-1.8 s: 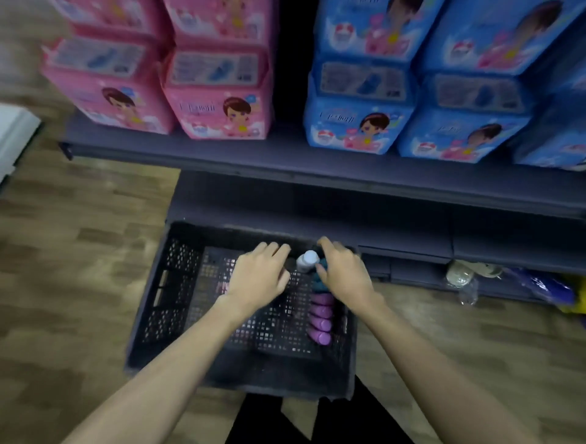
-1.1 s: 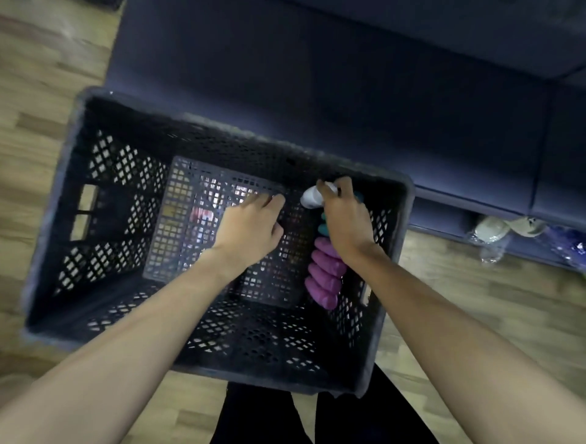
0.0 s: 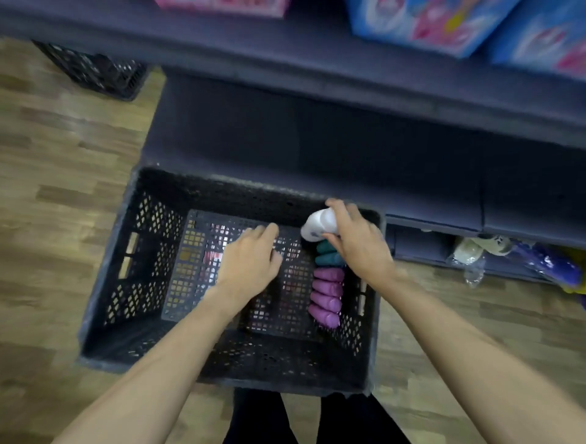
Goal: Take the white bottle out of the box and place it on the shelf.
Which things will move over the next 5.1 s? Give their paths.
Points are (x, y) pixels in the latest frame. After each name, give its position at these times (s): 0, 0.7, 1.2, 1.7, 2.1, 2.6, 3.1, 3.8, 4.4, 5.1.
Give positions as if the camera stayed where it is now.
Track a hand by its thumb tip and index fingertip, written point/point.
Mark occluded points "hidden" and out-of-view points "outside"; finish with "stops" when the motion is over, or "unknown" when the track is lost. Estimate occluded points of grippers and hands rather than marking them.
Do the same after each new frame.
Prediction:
white shampoo bottle: (319, 225) (434, 82) hidden hidden hidden hidden hidden hidden hidden hidden
left hand: (275, 249)/(272, 236) (335, 119)/(339, 81) unknown
right hand: (326, 233)/(329, 204) (421, 112)/outside unknown

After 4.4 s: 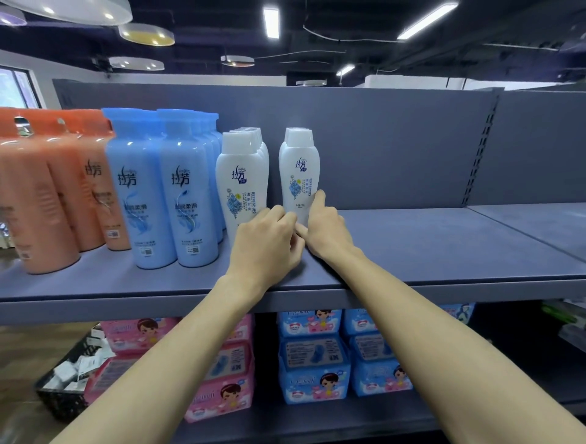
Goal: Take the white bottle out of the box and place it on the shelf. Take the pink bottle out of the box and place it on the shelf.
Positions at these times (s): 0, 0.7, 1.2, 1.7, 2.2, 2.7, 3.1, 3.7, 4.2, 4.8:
left hand: (291, 232)/(282, 236) (289, 239)/(284, 238) (275, 265)/(277, 262) (277, 412)/(272, 400) outside outside outside outside outside outside
right hand: (297, 223)/(317, 200) (297, 218)/(318, 202) (319, 252)/(337, 236) (331, 404)/(338, 363) outside outside outside outside outside outside

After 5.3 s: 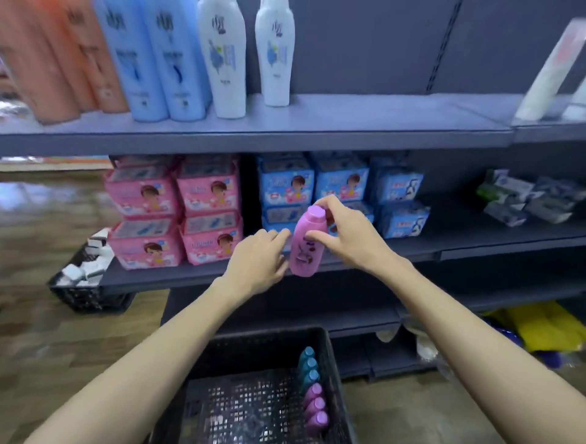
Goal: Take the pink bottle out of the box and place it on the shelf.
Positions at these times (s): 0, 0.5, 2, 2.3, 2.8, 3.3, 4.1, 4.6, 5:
pink bottle: (308, 242) (327, 107) (311, 75) (305, 69) (300, 66) (300, 74) stops
left hand: (282, 259)/(284, 240) (277, 139)/(285, 117) (301, 92)/(302, 77) (296, 91)/(297, 81) (297, 92)/(297, 80) (294, 92)/(293, 87) (299, 159)/(302, 153) (288, 268)/(290, 259) (281, 364)/(280, 351)
right hand: (307, 235)/(318, 215) (330, 64)/(333, 38) (310, 99)/(321, 80) (303, 94)/(314, 78) (300, 93)/(312, 74) (306, 88)/(324, 72) (334, 156)/(346, 135) (317, 264)/(325, 249) (312, 356)/(315, 342)

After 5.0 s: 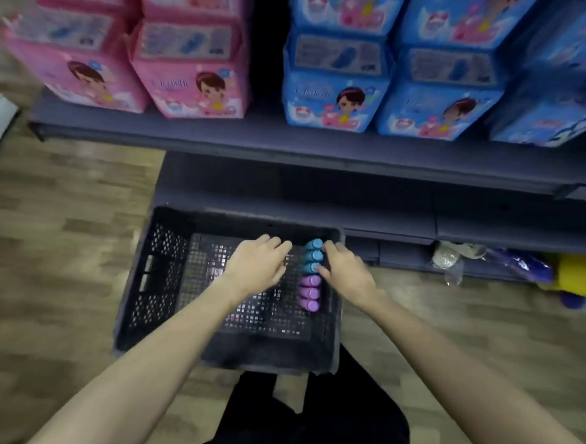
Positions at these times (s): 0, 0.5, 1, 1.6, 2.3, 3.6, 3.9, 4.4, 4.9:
pink bottle: (309, 305) (306, 302) (303, 299) (297, 299) (331, 220) hidden hidden hidden hidden
left hand: (275, 270)/(277, 256) (281, 298)/(281, 286) (271, 307)/(271, 301) (270, 300)/(269, 291) (294, 212)/(293, 201) unknown
right hand: (317, 267)/(325, 249) (313, 299)/(307, 295) (306, 308)/(303, 304) (313, 301)/(305, 296) (334, 215)/(344, 180) unknown

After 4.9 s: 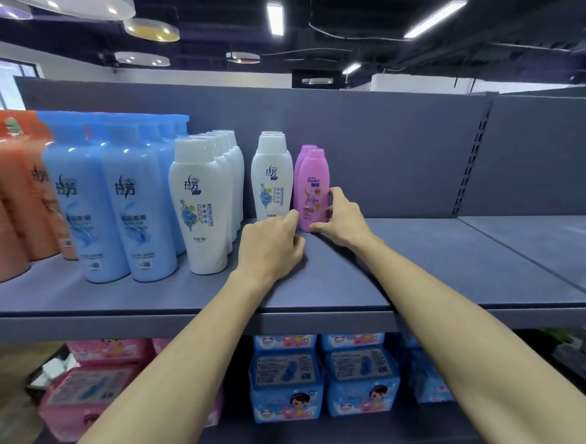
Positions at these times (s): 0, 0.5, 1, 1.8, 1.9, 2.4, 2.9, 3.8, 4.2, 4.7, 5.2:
left hand: (294, 232)/(288, 230) (293, 233)/(289, 226) (296, 235)/(291, 231) (266, 398)/(267, 379) (257, 438)/(260, 415) outside outside outside outside outside outside
right hand: (308, 229)/(323, 203) (308, 225)/(321, 196) (320, 245)/(333, 217) (330, 410)/(332, 367) outside/(328, 407) outside outside outside outside outside outside

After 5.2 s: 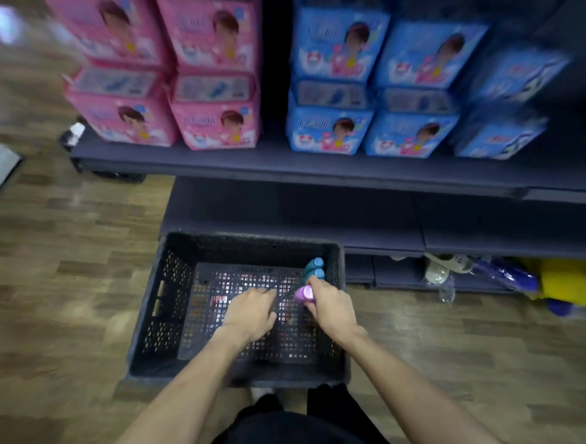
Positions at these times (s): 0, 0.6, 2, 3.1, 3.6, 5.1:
pink bottle: (305, 294) (323, 183) outside outside outside outside
left hand: (275, 307)/(272, 297) (299, 187)/(298, 170) outside outside outside (361, 103)/(361, 86)
right hand: (308, 301)/(312, 289) (325, 181)/(336, 138) outside outside outside (407, 90)/(415, 52)

